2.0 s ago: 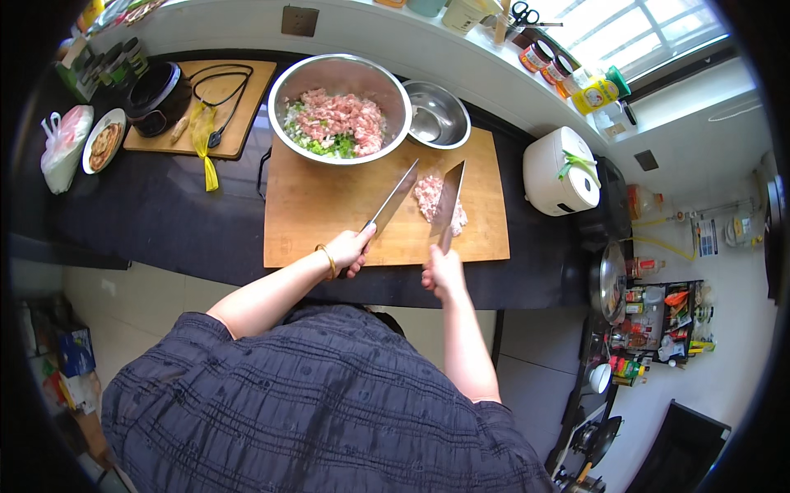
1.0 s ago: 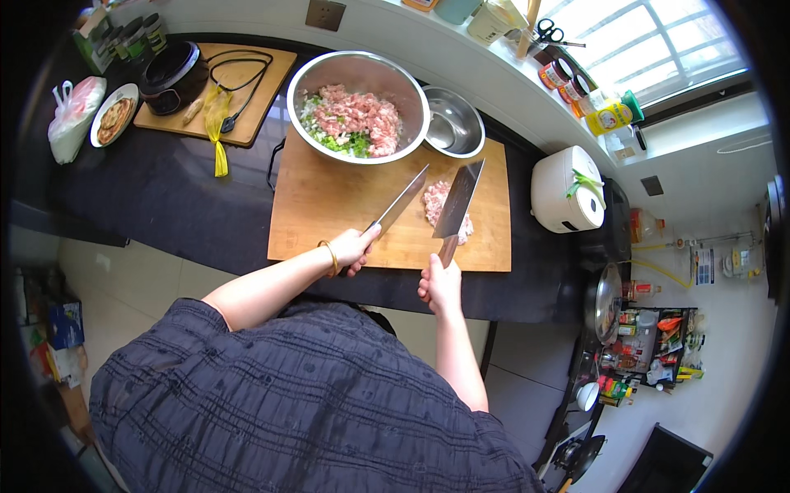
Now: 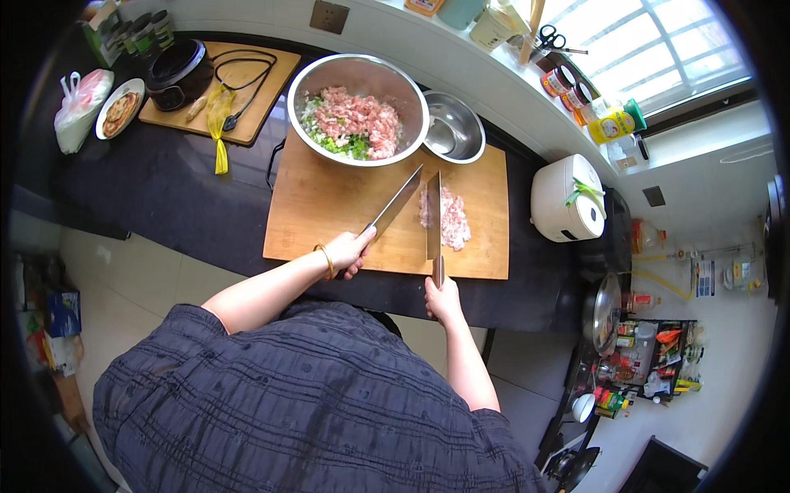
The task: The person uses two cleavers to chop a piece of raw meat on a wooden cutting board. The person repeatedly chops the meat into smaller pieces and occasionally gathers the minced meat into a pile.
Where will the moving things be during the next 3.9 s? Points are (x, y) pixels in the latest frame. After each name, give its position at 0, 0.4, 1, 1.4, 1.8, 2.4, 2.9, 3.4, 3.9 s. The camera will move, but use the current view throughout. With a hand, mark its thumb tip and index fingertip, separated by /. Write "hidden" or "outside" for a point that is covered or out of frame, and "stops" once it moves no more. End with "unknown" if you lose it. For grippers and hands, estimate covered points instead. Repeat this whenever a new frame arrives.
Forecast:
cleaver with black handle: (395, 205) (395, 211) (394, 220) (391, 222) stops
cleaver with brown wooden handle: (434, 221) (435, 227) (446, 222) (442, 223) (440, 219) (442, 211) (442, 209) (453, 182) (448, 196)
left hand: (375, 228)/(362, 253) (374, 237)/(365, 263) (377, 251)/(373, 278) (376, 255)/(374, 281) (376, 254)/(375, 282) stops
right hand: (428, 276)/(433, 284) (443, 284)/(448, 291) (470, 267)/(472, 265) (472, 264)/(479, 267) (477, 260)/(482, 265) (478, 251)/(483, 259) (474, 246)/(482, 252) (483, 230)/(490, 243) (483, 229)/(494, 240)

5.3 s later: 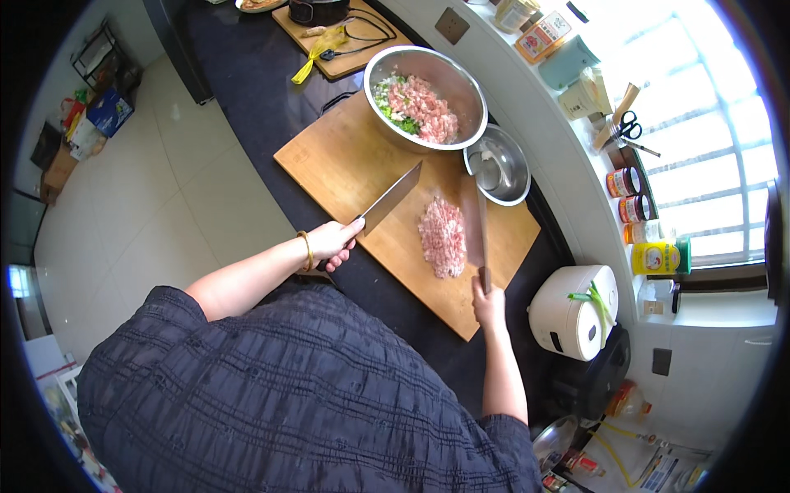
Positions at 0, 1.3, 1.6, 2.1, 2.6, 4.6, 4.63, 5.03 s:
cleaver with brown wooden handle: (475, 223) (485, 241) (484, 259) (434, 243) (457, 253) (445, 232) (448, 230) (428, 229)
left hand: (362, 219)/(348, 245) (366, 219)/(350, 245) (366, 218)/(349, 243) (364, 210)/(347, 236) (361, 203)/(343, 229) (372, 200)/(350, 220) stops
right hand: (474, 278)/(480, 295) (499, 292)/(500, 304) (489, 301)/(483, 314) (429, 303)/(441, 303) (446, 308)/(450, 315) (417, 275)/(414, 291) (420, 275)/(417, 290) (403, 274)/(404, 286)

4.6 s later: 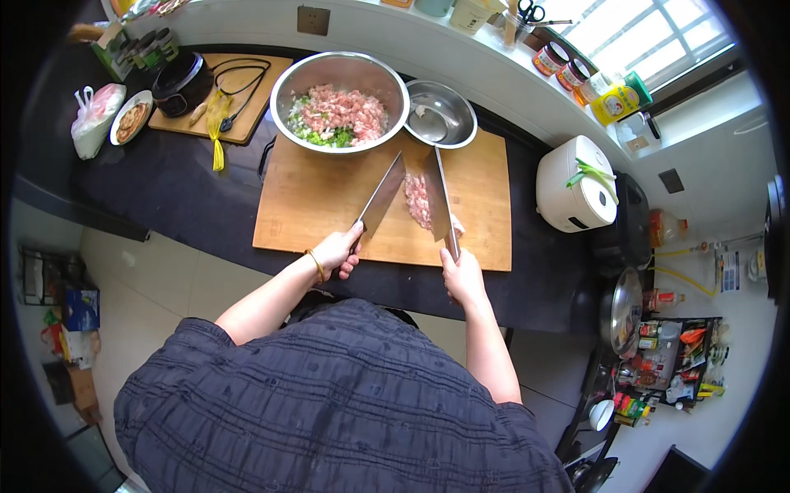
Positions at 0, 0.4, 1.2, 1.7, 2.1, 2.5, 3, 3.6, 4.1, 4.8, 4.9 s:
cleaver with brown wooden handle: (438, 198) (421, 208) (422, 192) (436, 210) (451, 209) (454, 199) (450, 218) (457, 219) (474, 203) (475, 206) (487, 202)
left hand: (363, 221)/(357, 249) (360, 225)/(355, 252) (347, 227)/(346, 255) (350, 223)/(347, 252) unknown
right hand: (441, 251)/(447, 264) (428, 259)/(434, 267) (425, 242)/(429, 251) (436, 256)/(441, 263) (451, 254)/(451, 268) (449, 251)/(451, 262) (445, 265)/(448, 274) (445, 264)/(448, 272) (469, 248)/(467, 263) (469, 254)/(470, 268) (470, 256)/(470, 270)

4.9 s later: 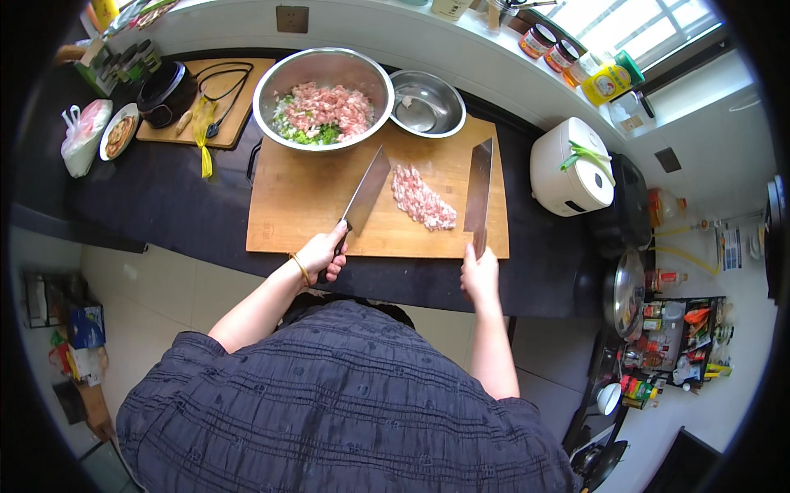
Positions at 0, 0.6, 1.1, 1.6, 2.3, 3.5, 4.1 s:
cleaver with black handle: (365, 194) (370, 193) (365, 192) (367, 197) (359, 219) (373, 200) (380, 194)
cleaver with brown wooden handle: (479, 190) (474, 184) (476, 178) (455, 218) (445, 218) (471, 195) (471, 188)
left hand: (345, 221)/(342, 250) (350, 219)/(348, 248) (347, 219)/(346, 248) (349, 230)/(354, 258) (352, 255)/(364, 281) (356, 232)/(361, 262) (360, 224)/(360, 256)
right hand: (465, 245)/(467, 259) (471, 231)/(473, 245) (483, 236)/(483, 242) (493, 245)/(507, 245) (492, 233)/(503, 229) (498, 236)/(502, 244) (489, 230)/(493, 237)

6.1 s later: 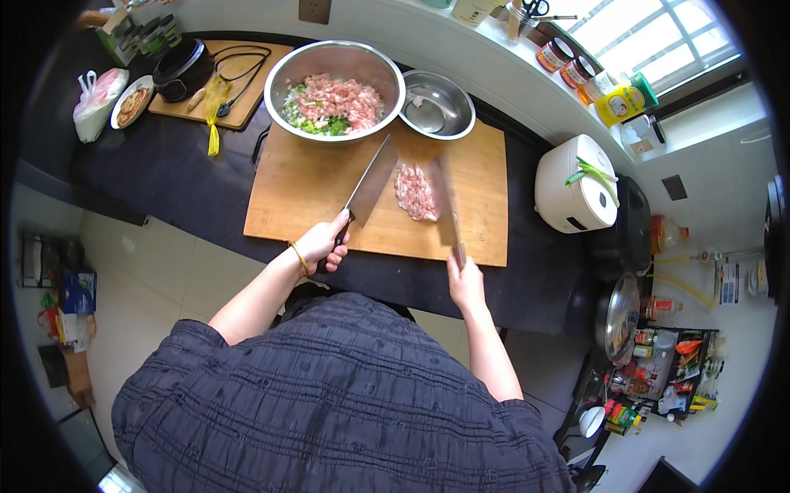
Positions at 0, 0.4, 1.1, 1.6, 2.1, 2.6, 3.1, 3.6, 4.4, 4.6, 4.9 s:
cleaver with black handle: (370, 184) (359, 189) (348, 201) (348, 204) (353, 205) (356, 207) (361, 199) (373, 188) (359, 189) stops
cleaver with brown wooden handle: (446, 203) (437, 212) (426, 206) (433, 202) (443, 169) (438, 180) (466, 185) (454, 220) (431, 179) (436, 171) (463, 191)
left hand: (346, 210)/(344, 240) (338, 216)/(338, 246) (333, 232)/(338, 262) (336, 235)/(341, 266) (340, 236)/(345, 265) (343, 235)/(347, 266) (347, 230)/(349, 261) (356, 215)/(353, 243) (338, 214)/(337, 244) stops
right hand: (454, 254)/(460, 258) (463, 252)/(470, 258) (463, 242)/(474, 246) (470, 231)/(479, 237) (475, 212)/(481, 220) (472, 210)/(485, 220) (492, 229)/(498, 239) (460, 258)/(451, 277) (447, 240)/(461, 246) (449, 233)/(456, 241) (478, 235)/(479, 248)

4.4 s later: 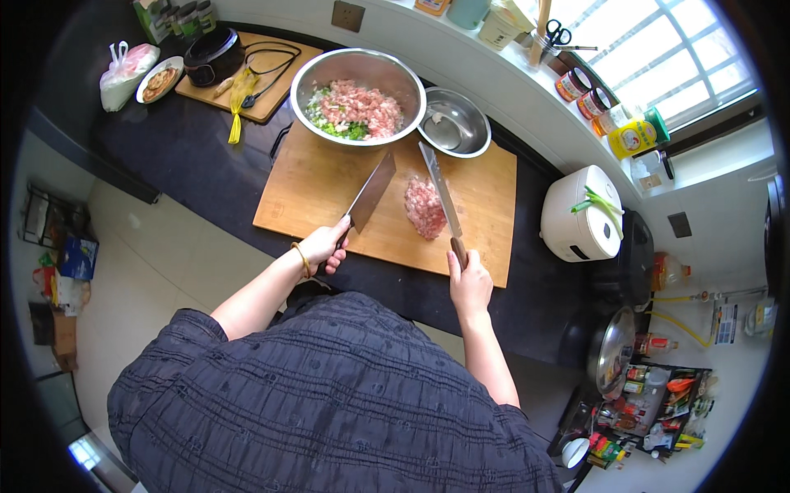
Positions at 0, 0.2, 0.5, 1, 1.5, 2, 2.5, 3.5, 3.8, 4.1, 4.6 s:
cleaver with brown wooden handle: (442, 194) (447, 186) (471, 208) (458, 206) (439, 207) (462, 224) (447, 214) (437, 215) (450, 200) (445, 204) (428, 203)
right hand: (451, 254)/(463, 262) (453, 247)/(460, 256) (481, 253)/(481, 266) (456, 261)/(463, 264) (456, 256)/(463, 259) (475, 272)/(468, 284) (446, 266)/(452, 271) (455, 258)/(464, 258) (450, 262)/(459, 260) (447, 264)/(455, 265) (445, 252)/(453, 257)

